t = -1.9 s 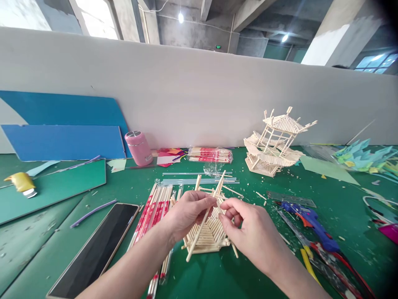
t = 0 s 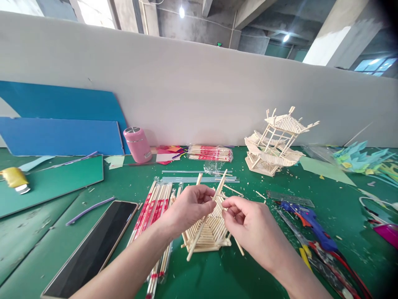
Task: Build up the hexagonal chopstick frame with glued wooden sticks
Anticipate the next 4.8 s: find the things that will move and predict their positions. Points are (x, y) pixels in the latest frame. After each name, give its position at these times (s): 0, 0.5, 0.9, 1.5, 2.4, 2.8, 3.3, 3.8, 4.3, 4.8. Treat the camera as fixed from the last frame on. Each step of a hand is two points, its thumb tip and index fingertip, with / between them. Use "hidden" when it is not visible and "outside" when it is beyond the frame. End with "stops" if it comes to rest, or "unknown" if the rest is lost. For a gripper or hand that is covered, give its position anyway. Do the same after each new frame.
right hand: (228, 213)/(221, 213) (229, 215)/(221, 214) (226, 215)/(219, 209) (224, 217)/(217, 204) (225, 216)/(216, 199) (254, 239)/(248, 235) (226, 246)/(224, 237) (226, 246)/(223, 243) (226, 246)/(221, 243) (223, 247)/(218, 245)

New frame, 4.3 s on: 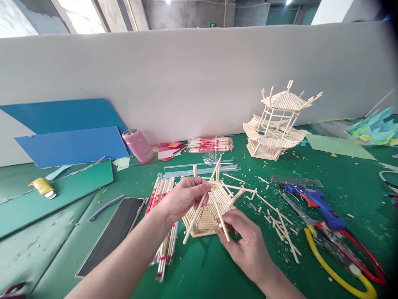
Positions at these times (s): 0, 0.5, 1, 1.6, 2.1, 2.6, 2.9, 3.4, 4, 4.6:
right hand: (221, 230)/(216, 229) (220, 231)/(215, 230) (219, 232)/(215, 231) (223, 242)/(223, 218) (231, 235)/(223, 219) (230, 234)/(223, 218) (227, 234)/(221, 217) (223, 236)/(218, 217) stops

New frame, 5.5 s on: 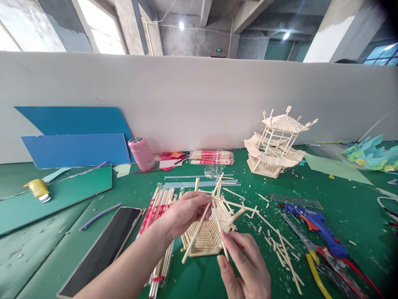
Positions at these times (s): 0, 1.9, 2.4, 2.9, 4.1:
short wooden stick: (221, 233) (241, 296) (237, 293) (232, 288) (251, 272)
shears with yellow and red handles: (320, 257) (320, 257) (320, 257) (320, 257) (333, 263)
left hand: (215, 196)/(215, 210) (252, 288)/(254, 274) (258, 298)/outside (248, 288)/outside (259, 266)/(264, 275)
right hand: (226, 259)/(222, 236) (280, 285)/(270, 266) (250, 284)/(240, 264) (245, 278)/(241, 272) (354, 287)/(341, 267)

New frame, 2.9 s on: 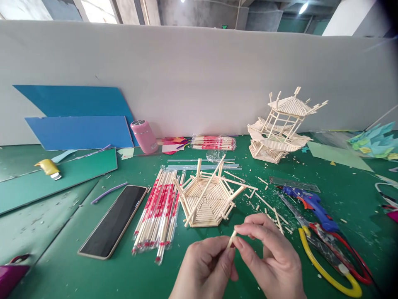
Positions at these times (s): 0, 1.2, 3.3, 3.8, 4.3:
short wooden stick: (229, 247) (246, 238) hidden hidden (253, 258)
shears with yellow and red handles: (315, 233) (321, 235) hidden hidden (318, 264)
left hand: (243, 245)/(244, 274) (254, 232)/(258, 241) (252, 255)/(261, 266) (252, 258)/(263, 269) (259, 259)/(267, 264)
right hand: (241, 240)/(238, 234) (337, 254)/(328, 239) unknown

